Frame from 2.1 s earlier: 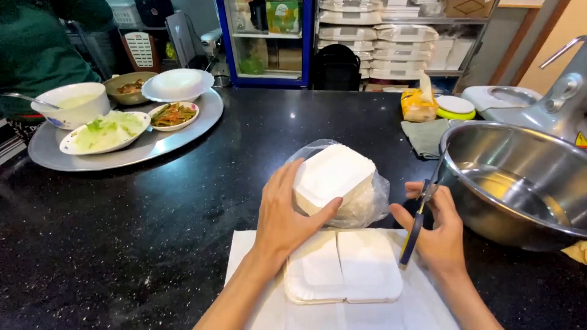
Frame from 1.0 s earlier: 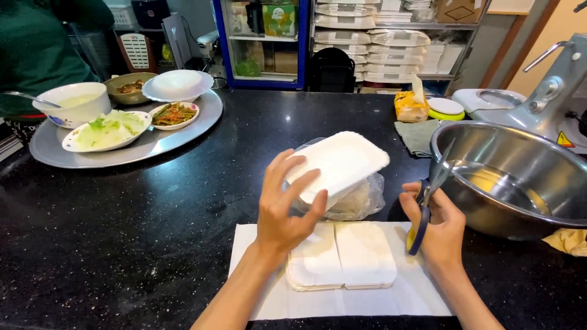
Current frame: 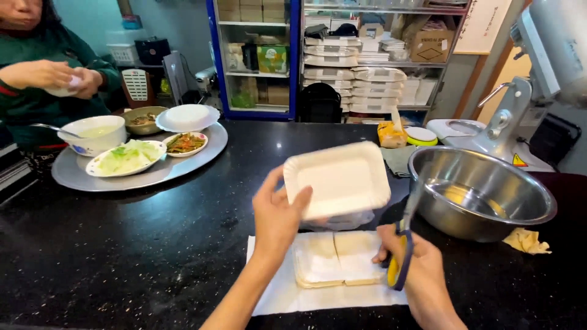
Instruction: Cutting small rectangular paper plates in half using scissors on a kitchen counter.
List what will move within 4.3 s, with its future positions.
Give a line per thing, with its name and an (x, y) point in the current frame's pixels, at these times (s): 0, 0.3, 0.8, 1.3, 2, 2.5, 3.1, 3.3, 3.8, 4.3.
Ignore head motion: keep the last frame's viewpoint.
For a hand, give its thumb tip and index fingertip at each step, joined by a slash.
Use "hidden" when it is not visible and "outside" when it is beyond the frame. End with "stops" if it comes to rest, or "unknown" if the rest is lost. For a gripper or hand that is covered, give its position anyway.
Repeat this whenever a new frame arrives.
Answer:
scissors with navy and yellow handles: (405, 225) (357, 240) (350, 243) (353, 242) stops
rectangular paper plate: (337, 181) (341, 144) (345, 181) (349, 186) (350, 189) (351, 189) (350, 193) (350, 193) (354, 197) (357, 201)
left hand: (309, 190)/(295, 167) (324, 161)/(307, 132) (326, 191)/(315, 165) (330, 195)/(316, 170) (330, 196)/(320, 173) (331, 197)/(321, 176) (332, 201)/(321, 179) (332, 201)/(321, 179) (334, 208)/(326, 164) (338, 215)/(329, 171)
right hand: (381, 227)/(378, 239) (340, 254)/(330, 251) (341, 251)/(327, 260) (344, 249)/(330, 260) (341, 245)/(330, 265) (340, 248)/(337, 273) (339, 253)/(343, 281) (338, 254)/(342, 280) (342, 255)/(342, 280) (344, 253)/(337, 274)

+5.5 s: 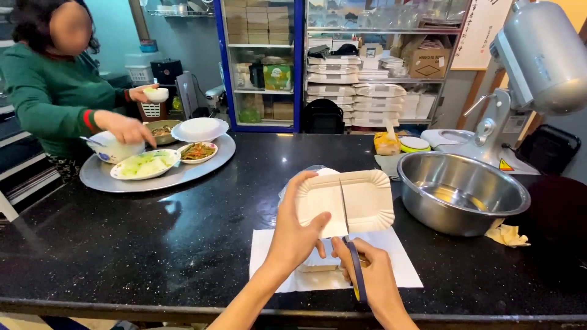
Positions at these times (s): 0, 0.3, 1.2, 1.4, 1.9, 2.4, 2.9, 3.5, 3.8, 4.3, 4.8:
scissors with navy and yellow handles: (348, 237) (347, 239) (349, 244) (350, 246) (349, 249) (347, 260) (418, 236) (392, 228) (389, 228) (387, 229) (393, 257)
rectangular paper plate: (343, 204) (343, 207) (345, 211) (346, 213) (344, 216) (317, 223) (307, 245) (311, 244) stops
paper plate half: hidden hidden hidden hidden hidden (362, 238) (353, 246) stops
left hand: (327, 215)/(321, 177) (326, 219)/(320, 181) (328, 223)/(321, 184) (329, 225)/(322, 186) (329, 229)/(322, 190) (323, 231)/(316, 194) (307, 245)/(289, 212) (301, 232)/(290, 217) (302, 231)/(293, 219) (299, 231)/(294, 220) (299, 239)/(292, 219)
right hand: (333, 237)/(333, 262) (329, 248)/(339, 268) (334, 249)/(337, 263) (334, 247)/(332, 258) (334, 252)/(333, 268) (327, 253)/(334, 282) (403, 233)/(397, 254) (382, 234)/(398, 260) (380, 233)/(396, 259) (378, 236)/(392, 257) (381, 254)/(387, 259)

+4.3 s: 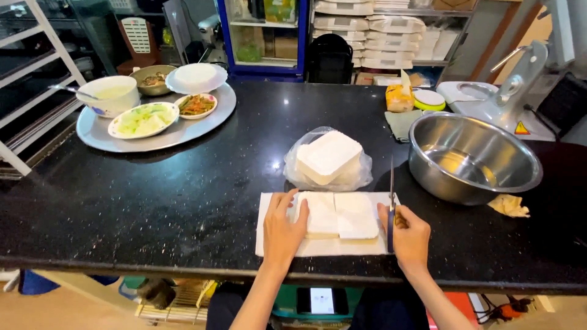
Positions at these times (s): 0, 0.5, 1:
scissors with navy and yellow handles: (392, 202) (395, 230) (399, 211)
left hand: (304, 203)/(299, 191) (304, 210)/(298, 189) (344, 236)/(331, 207)
right hand: (382, 208)/(393, 228) (383, 226)/(388, 231) (385, 213)/(387, 213)

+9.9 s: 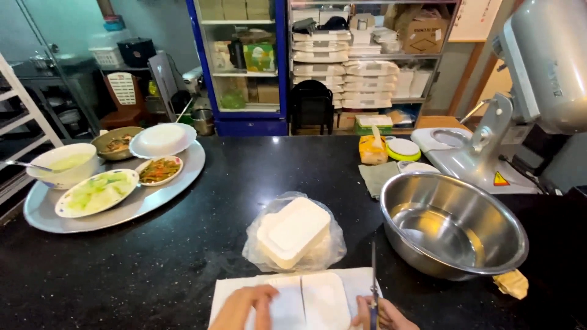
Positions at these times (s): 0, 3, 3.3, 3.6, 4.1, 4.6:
scissors with navy and yellow handles: (374, 293) (349, 182) (360, 185) (388, 196) (379, 252) (308, 290)
rectangular paper plate: (293, 228) (291, 220) (289, 217) (284, 220) (271, 238) (268, 217)
right hand: (354, 302)/(355, 302) (324, 205)/(333, 196) (330, 198)/(346, 193) (344, 207)/(366, 208) (359, 253)/(353, 261) (295, 312)/(288, 316)

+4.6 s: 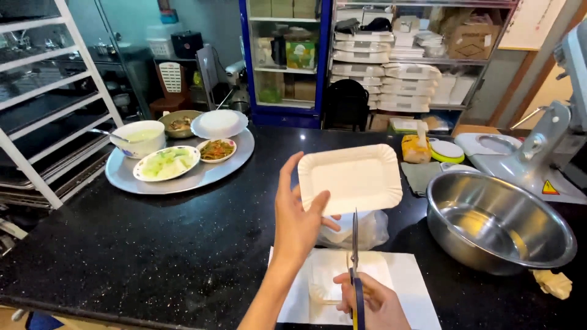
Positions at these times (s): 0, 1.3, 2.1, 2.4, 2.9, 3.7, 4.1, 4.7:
scissors with navy and yellow handles: (355, 262) (368, 260) (368, 260) (369, 259) (371, 259) (373, 257) (372, 258) (380, 264)
rectangular paper plate: (349, 180) (371, 207) (371, 209) (371, 210) (372, 209) (374, 214) (375, 220) (383, 229)
left hand: (328, 193)/(301, 154) (346, 217)/(331, 169) (347, 221)/(328, 170) (347, 223)/(328, 171) (349, 222)/(326, 171) (361, 238)/(326, 173) (358, 243)/(326, 176) (368, 252)/(333, 183)
right hand: (343, 279)/(335, 283) (360, 264)/(346, 273) (355, 268)/(352, 285) (357, 266)/(354, 287) (356, 266)/(357, 288) (355, 265)/(360, 286) (353, 265)/(352, 278) (364, 263)/(355, 277)

